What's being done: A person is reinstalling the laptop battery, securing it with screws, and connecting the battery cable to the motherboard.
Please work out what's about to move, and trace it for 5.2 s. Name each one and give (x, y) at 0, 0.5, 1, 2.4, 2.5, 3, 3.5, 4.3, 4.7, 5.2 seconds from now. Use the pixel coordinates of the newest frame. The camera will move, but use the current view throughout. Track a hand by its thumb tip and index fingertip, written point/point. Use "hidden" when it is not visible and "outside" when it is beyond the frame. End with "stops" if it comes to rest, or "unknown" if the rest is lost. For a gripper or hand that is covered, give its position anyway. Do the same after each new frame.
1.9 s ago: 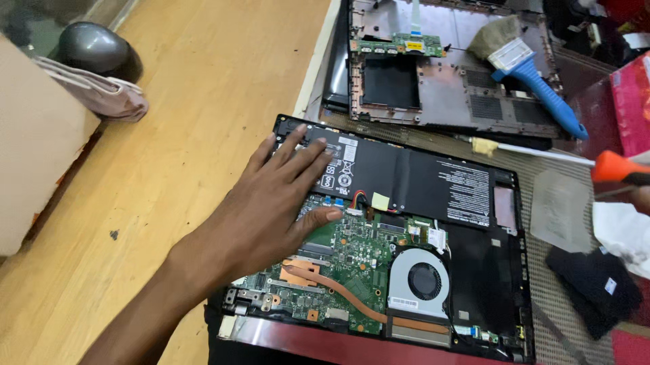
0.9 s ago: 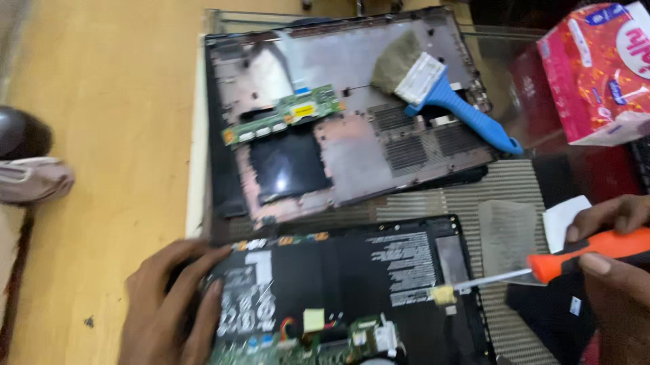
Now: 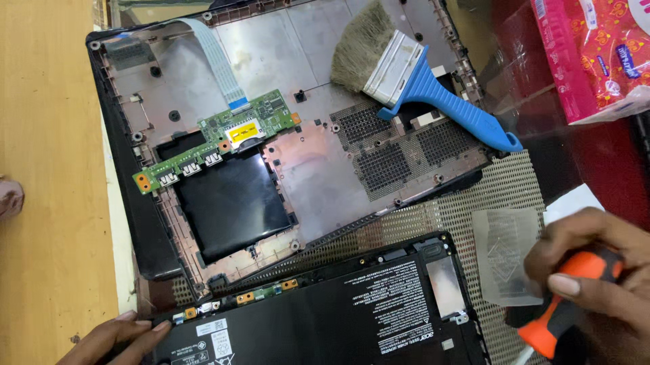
orange and black screwdriver: (540, 336) outside (514, 358) outside outside outside outside (466, 340) (483, 362) outside
flat black laptop battery: (303, 326) (303, 326) (299, 336) (301, 336) (301, 335) (307, 354) (305, 342) (313, 337) (314, 324) (316, 334)
left hand: (136, 363)/(172, 333) outside/(255, 327) outside/(276, 324) (255, 358)/(304, 301) (256, 358)/(305, 303) outside/(297, 338) outside/(287, 348) outside outside outside
right hand: (553, 291)/(544, 263) (505, 297)/(483, 278) (507, 298)/(487, 279) (510, 325)/(486, 312) (507, 332)/(482, 320) outside/(420, 307) outside/(479, 339) outside/(456, 331) (435, 364)/(461, 343) outside/(467, 361)

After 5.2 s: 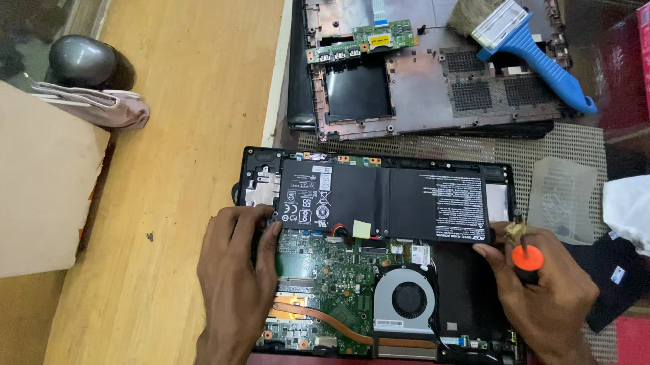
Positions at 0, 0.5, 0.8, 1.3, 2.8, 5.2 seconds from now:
orange and black screwdriver: (526, 255) (509, 258) (506, 258) (500, 261) (479, 255) hidden
left hand: (274, 229)/(272, 216) (295, 240)/(292, 227) (325, 242)/(313, 189) (323, 237)/(310, 192) (332, 246)/(338, 189) (292, 206)/(279, 219)
right hand: (481, 249)/(502, 249) (488, 251)/(500, 259) (495, 248)/(501, 259) (483, 247)/(494, 261) (475, 253)/(470, 220) unknown

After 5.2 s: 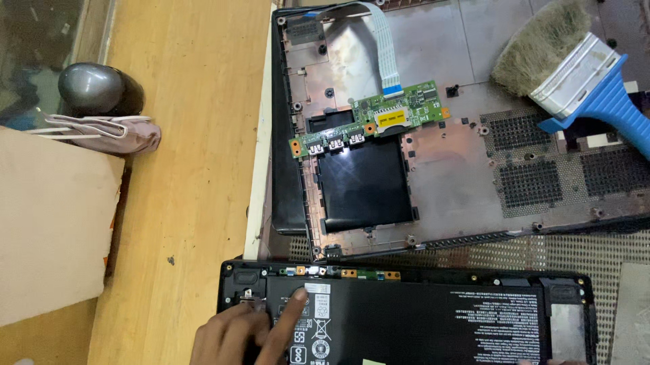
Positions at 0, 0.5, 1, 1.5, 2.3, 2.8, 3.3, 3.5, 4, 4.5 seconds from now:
flat black laptop battery: (404, 321) (395, 319) (398, 320) (400, 321) (405, 313) (398, 337) (398, 335) (396, 340) (400, 352) (405, 349)
left hand: (290, 312)/(272, 339) (243, 349)/(267, 325) (248, 358)/(253, 311) (244, 358)/(265, 328) (227, 357)/(254, 329) outside/(264, 323) outside/(248, 334) outside/(251, 330) outside outside/(270, 339)

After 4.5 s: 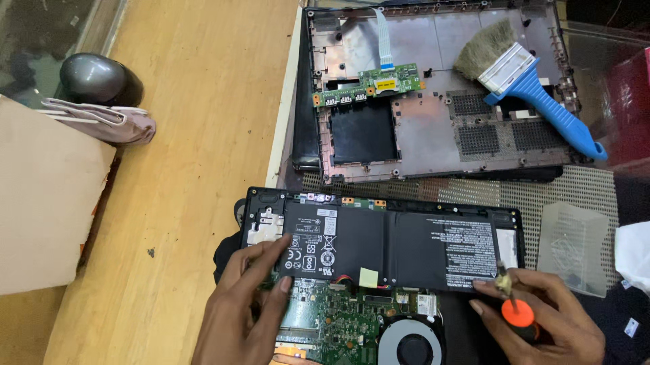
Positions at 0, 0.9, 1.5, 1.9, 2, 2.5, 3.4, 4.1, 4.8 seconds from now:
orange and black screwdriver: (516, 310) (497, 321) (502, 310) (499, 307) (500, 304) (495, 298) (536, 289) (534, 283) (509, 303)
flat black laptop battery: (391, 248) (384, 256) (388, 249) (389, 244) (388, 244) (381, 245) (375, 248) (377, 241) (380, 240)
left hand: (283, 282)/(289, 240) (291, 271)/(296, 228) (294, 271)/(296, 224) (293, 268)/(298, 219) (294, 266)/(298, 217) (298, 274)/(292, 216) (280, 280)/(273, 222) (283, 273)/(281, 230) (282, 280)/(311, 247)
right hand: (475, 304)/(487, 284) (490, 292)/(479, 284) (478, 306)/(476, 275) (478, 304)/(479, 273) (476, 299)/(480, 273) (475, 297)/(477, 271) (507, 291)/(514, 274) (505, 290)/(511, 282) (501, 308)/(499, 285)

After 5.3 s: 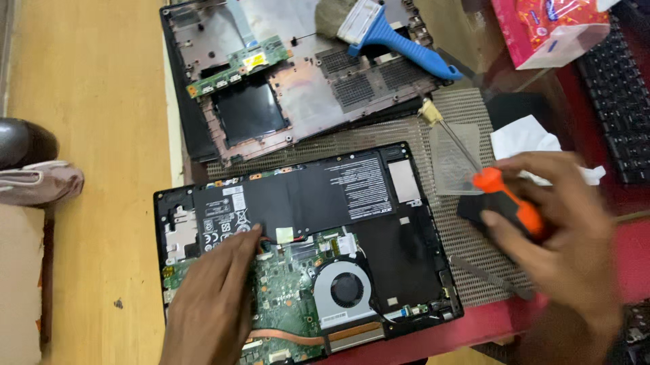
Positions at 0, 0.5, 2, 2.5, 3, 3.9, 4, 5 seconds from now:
orange and black screwdriver: (489, 180) (532, 176) (476, 184) (472, 190) (453, 187) (441, 192) stops
left hand: (239, 286)/(259, 234) (221, 290)/(260, 220) (240, 292)/(277, 244) (237, 292)/(277, 245) (237, 293)/(277, 245) (276, 307)/(274, 256) stops
right hand: (489, 220)/(508, 175) (597, 177)/(595, 154) (501, 170)/(522, 152) (499, 175)/(524, 154) (458, 179)/(505, 162) (461, 187)/(465, 174) (461, 190)/(459, 157) (449, 199)/(466, 171)

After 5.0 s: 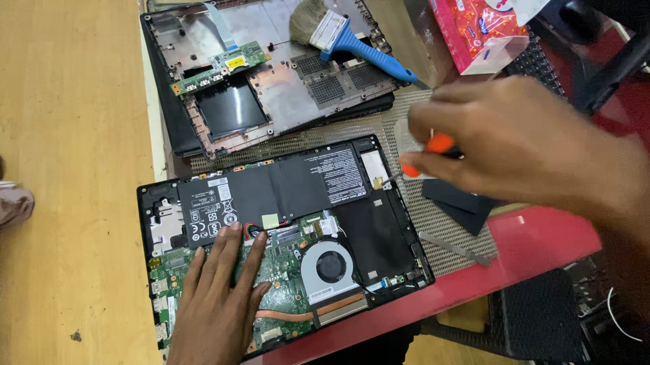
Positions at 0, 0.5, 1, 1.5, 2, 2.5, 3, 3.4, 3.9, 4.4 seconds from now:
orange and black screwdriver: (411, 165) (410, 163) (410, 165) (475, 130) (461, 125) (457, 123) (456, 130) (476, 132) (476, 128) (509, 128)
left hand: (270, 291)/(264, 240) (269, 291)/(264, 240) (269, 290)/(265, 240) (264, 288)/(264, 240) (262, 289)/(263, 239) (264, 288)/(263, 239) (263, 289)/(263, 240) (262, 287)/(263, 240) (261, 286)/(263, 240) (239, 285)/(241, 243)
right hand: (416, 168)/(428, 144) (414, 169)/(426, 152) (410, 158)/(418, 141) (471, 131)/(488, 108) (462, 126)/(481, 106) (458, 121)/(472, 108) (460, 128)/(473, 114) (479, 127)/(491, 118) (484, 122)/(495, 112) (545, 130)/(544, 122)

